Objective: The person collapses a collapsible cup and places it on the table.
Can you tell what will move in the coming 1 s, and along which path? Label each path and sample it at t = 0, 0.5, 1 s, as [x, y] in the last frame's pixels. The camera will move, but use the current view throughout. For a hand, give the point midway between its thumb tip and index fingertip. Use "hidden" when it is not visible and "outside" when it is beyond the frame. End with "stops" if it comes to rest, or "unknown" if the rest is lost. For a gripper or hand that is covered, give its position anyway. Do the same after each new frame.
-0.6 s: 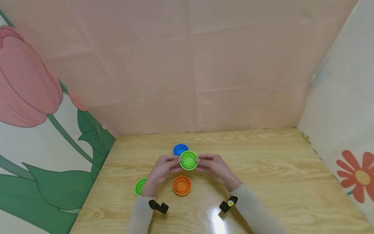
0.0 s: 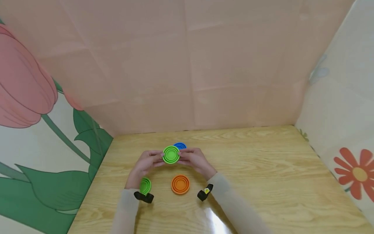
green collapsible cup: [171, 155] [161, 152] [153, 152]
left hand: [171, 154] [161, 152] [156, 151]
right hand: [185, 153] [173, 150] [166, 151]

